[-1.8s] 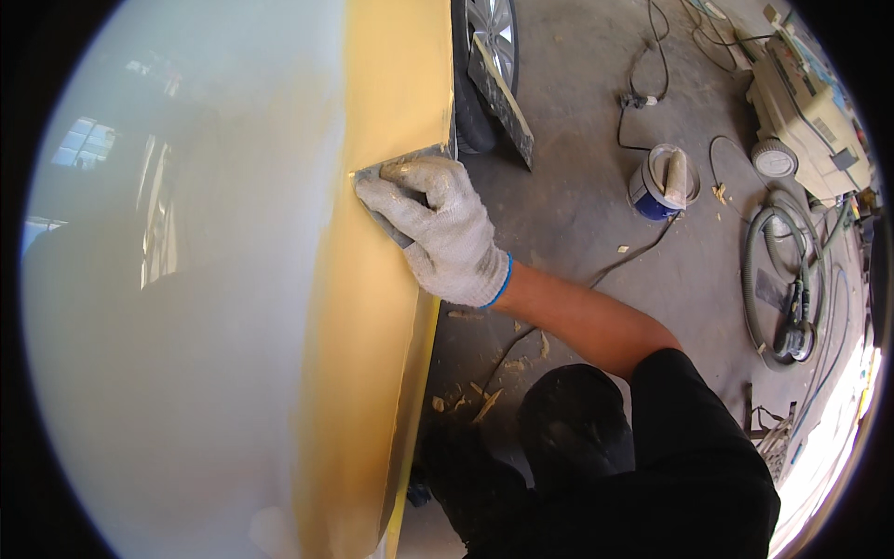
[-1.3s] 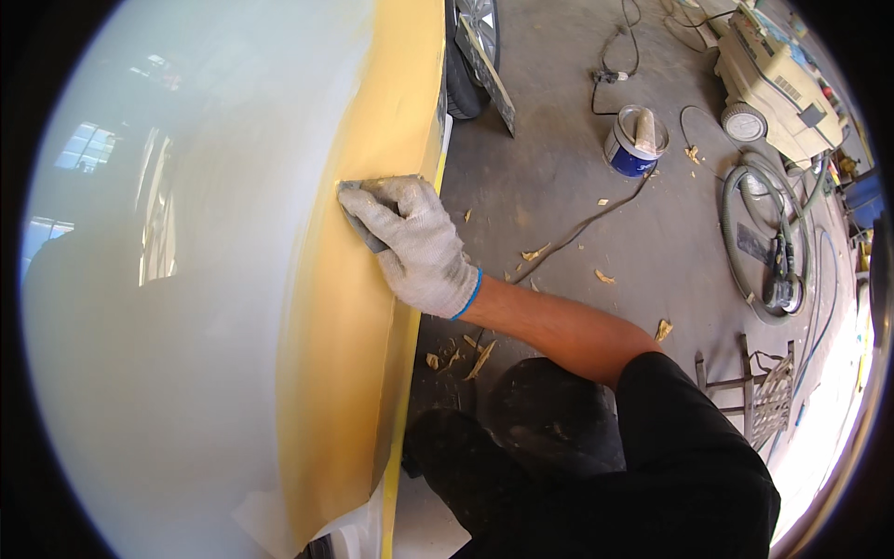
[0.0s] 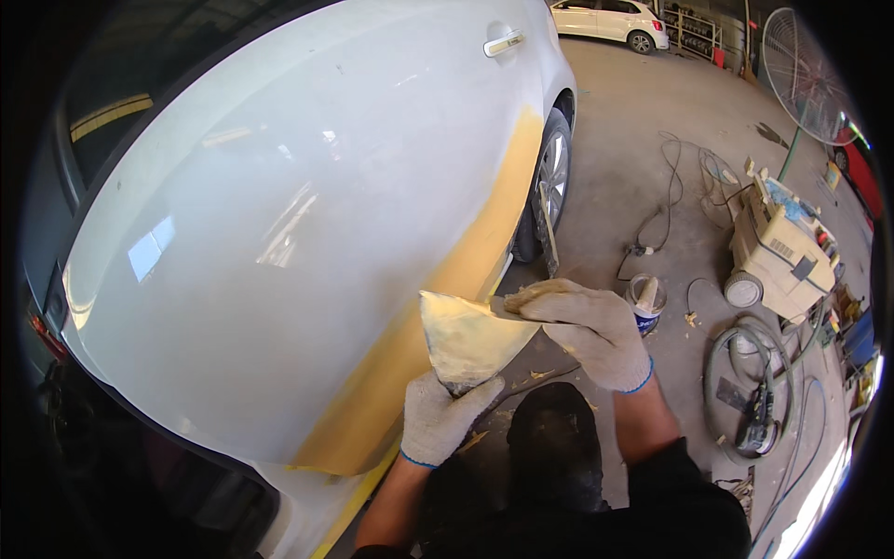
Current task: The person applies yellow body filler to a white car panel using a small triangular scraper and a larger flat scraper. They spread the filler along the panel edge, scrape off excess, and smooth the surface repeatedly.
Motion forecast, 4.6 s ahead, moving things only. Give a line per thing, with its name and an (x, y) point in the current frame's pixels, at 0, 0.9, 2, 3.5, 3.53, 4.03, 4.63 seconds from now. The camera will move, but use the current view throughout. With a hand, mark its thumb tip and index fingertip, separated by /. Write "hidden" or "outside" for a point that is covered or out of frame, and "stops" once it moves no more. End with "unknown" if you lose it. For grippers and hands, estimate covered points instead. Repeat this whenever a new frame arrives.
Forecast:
flat rectangular metal scraper: (520, 309) (566, 207) hidden (469, 279) (465, 282) (436, 323) (400, 377)
triangular putty scraper: (469, 340) hidden hidden hidden hidden hidden (103, 406)
left hand: (497, 384)/(491, 368) (351, 464)/(352, 479) (177, 450)/(162, 428) (179, 424)/(140, 433) (178, 421)/(147, 434) (161, 405)/(178, 427) (166, 381)/(161, 382)
right hand: (553, 328)/(525, 307) (579, 202)/(573, 189) (540, 147)/(533, 126) (478, 299)/(470, 274) (475, 302)/(467, 276) (445, 347)/(437, 317) (407, 398)/(399, 367)

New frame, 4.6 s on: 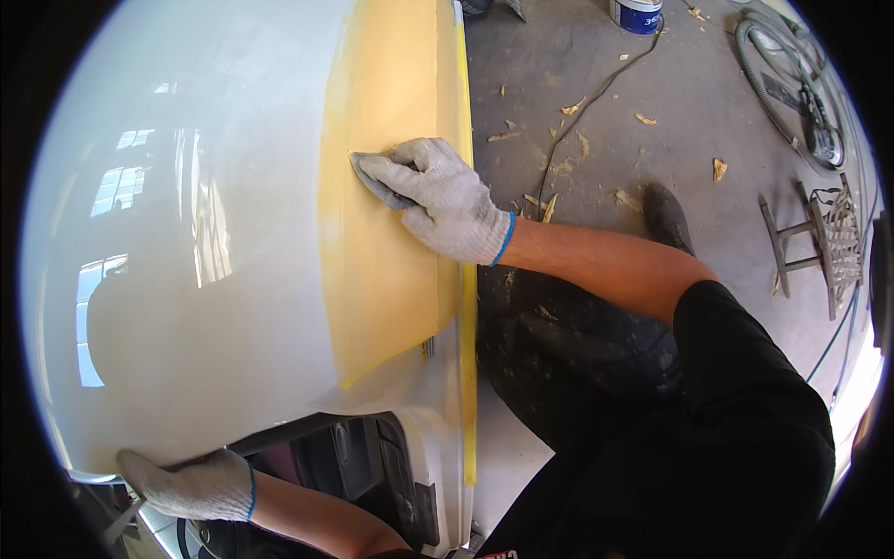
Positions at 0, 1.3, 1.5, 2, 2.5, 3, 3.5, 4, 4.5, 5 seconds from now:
flat rectangular metal scraper: (380, 179) (425, 423) (471, 347) (672, 132) (679, 110) (661, 135) (655, 107) (628, 132) (632, 181) (619, 97)
triangular putty scraper: (123, 520) (158, 456) (159, 467) (563, 227) (613, 171) (575, 159) (615, 172) (599, 172) (583, 183) (508, 339)
left hand: (138, 433)/(152, 434) (125, 424)/(154, 416) (131, 433)/(164, 429) (603, 247)/(592, 232) (631, 195)/(621, 184) (621, 191)/(613, 182) (637, 204)/(628, 205) (622, 215)/(615, 209) (613, 222)/(605, 215) (531, 316)/(519, 317)
right hand: (412, 200)/(366, 166) (447, 422)/(407, 412) (501, 366)/(459, 341) (710, 154)/(679, 116) (694, 127)/(665, 103) (679, 134)/(657, 117) (665, 116)/(651, 110) (641, 136)/(632, 136) (631, 159)/(616, 155) (632, 88)/(616, 84)

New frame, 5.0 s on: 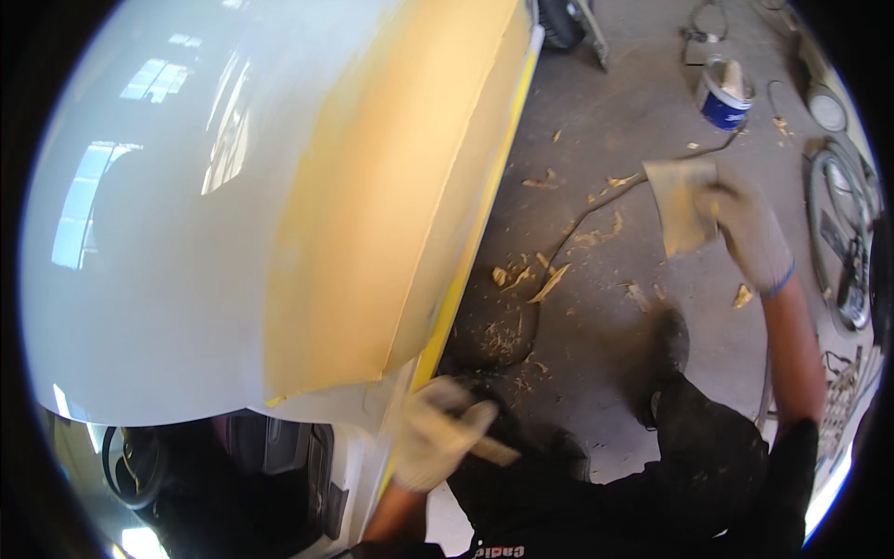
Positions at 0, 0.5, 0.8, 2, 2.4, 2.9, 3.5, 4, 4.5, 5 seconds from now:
flat rectangular metal scraper: (683, 204) (571, 111) (558, 99) outside outside hidden (600, 546) (823, 419) outside outside
triangular putty scraper: (450, 426) hidden hidden hidden hidden (101, 436) (520, 462) (345, 471) hidden hidden
left hand: (483, 413)/(470, 407) (114, 419)/(120, 426) (103, 410)/(112, 421) (117, 423)/(122, 429) (107, 417)/(121, 439) (135, 435)/(128, 418) (521, 518)/(524, 489) (402, 493)/(392, 493) (101, 276)/(114, 310) (84, 120)/(93, 168)
right hand: (702, 201)/(686, 186) (594, 95)/(587, 84) (574, 98)/(568, 89) outside outside unknown

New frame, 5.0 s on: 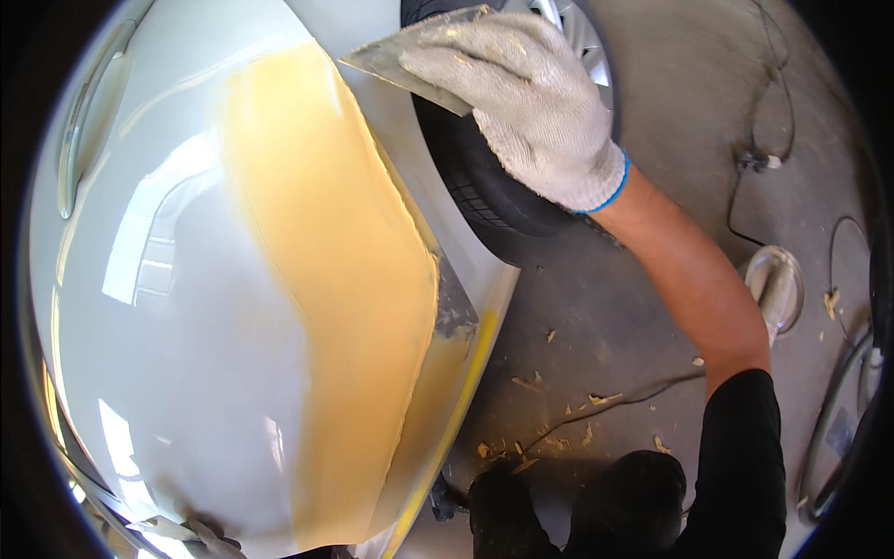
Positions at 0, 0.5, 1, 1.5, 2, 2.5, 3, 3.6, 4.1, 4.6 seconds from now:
flat rectangular metal scraper: (412, 61) (359, 72) (375, 132) (431, 168) (469, 210) (510, 252) (540, 326) (561, 390) (527, 262) (450, 110)
triangular putty scraper: (165, 528) (174, 540) (171, 539) (174, 542) (174, 542) (169, 540) (293, 537) (469, 400) (437, 428) (429, 428)
left hand: (192, 512)/(209, 520) (195, 520)/(207, 525) (193, 516)/(203, 523) (194, 521)/(207, 529) (193, 520)/(205, 530) (195, 520)/(196, 523) (342, 498)/(343, 502) (511, 424)/(491, 406) (478, 447)/(474, 456) (470, 453)/(464, 456)
right hand: (468, 94)/(417, 68) (409, 98)/(366, 88) (427, 158)/(390, 150) (454, 222)/(423, 217) (479, 271)/(455, 265) (515, 296)/(495, 289) (607, 326)/(566, 312) (612, 379)/(577, 373) (530, 236)/(528, 248) (465, 85)/(445, 82)

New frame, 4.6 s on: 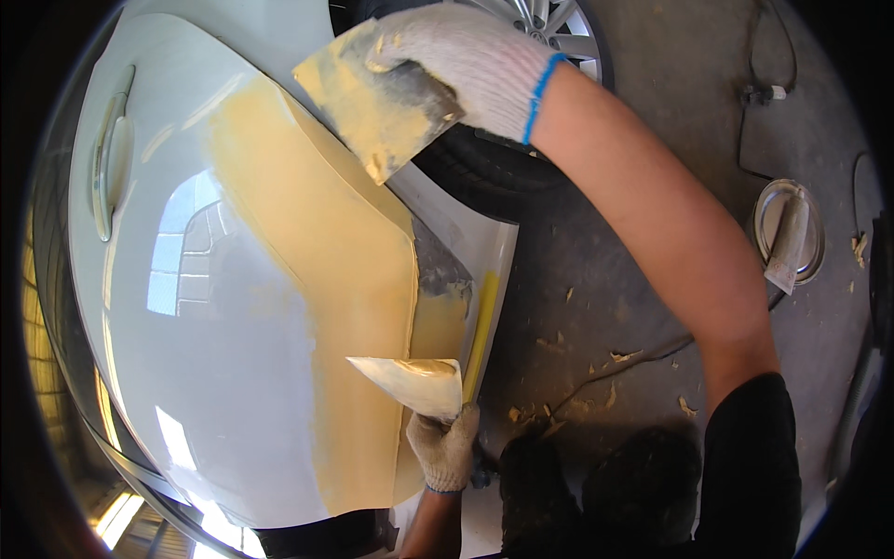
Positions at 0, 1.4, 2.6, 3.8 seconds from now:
flat rectangular metal scraper: (377, 98) (425, 227) (431, 347) (422, 459)
triangular putty scraper: (422, 384) (421, 437) (415, 482) (396, 532)
left hand: (460, 408)/(458, 412) (466, 454)/(463, 454) (450, 499)/(447, 497) (425, 547)/(426, 539)
right hand: (379, 75)/(372, 75) (449, 240)/(423, 229) (453, 360)/(424, 361) (441, 467)/(416, 470)

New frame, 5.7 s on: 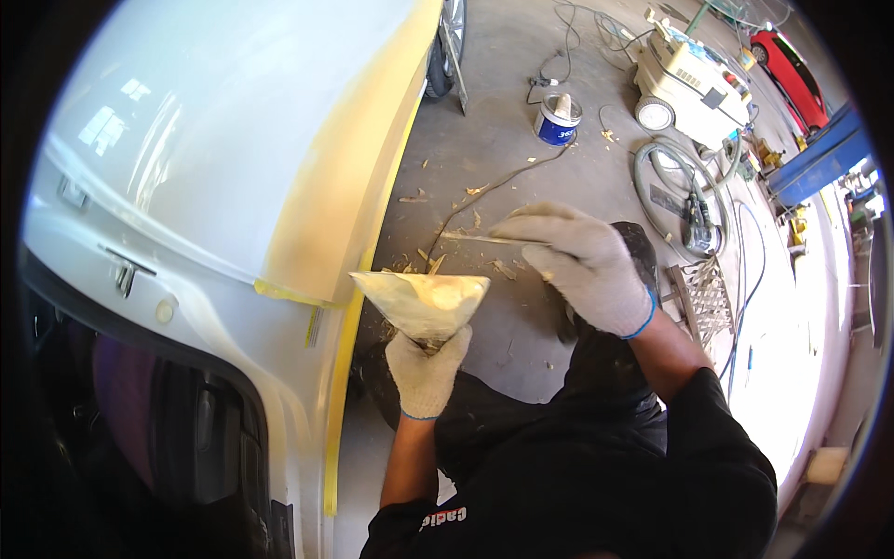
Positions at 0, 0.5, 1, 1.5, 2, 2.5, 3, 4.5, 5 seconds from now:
flat rectangular metal scraper: (489, 239) (470, 174) (423, 188) (379, 203) (402, 264) (469, 246) (525, 298) (564, 235) (560, 251)
triangular putty scraper: (423, 303) (354, 362) (381, 461) (379, 463) (390, 412) (406, 323) (492, 293) (485, 266) (496, 269)
left hand: (466, 327)/(450, 311) (402, 371)/(392, 370) (408, 459)/(408, 464) (411, 461)/(411, 464) (417, 409)/(409, 414) (443, 326)/(430, 318) (481, 331)/(461, 301) (532, 320)/(519, 301) (535, 325)/(528, 304)
right hand: (537, 261)/(501, 236) (478, 173)/(465, 164) (420, 129)/(417, 120) (388, 218)/(378, 201) (419, 271)/(401, 259) (484, 248)/(464, 244) (522, 269)/(492, 260) (584, 212)/(559, 195) (570, 220)/(545, 210)

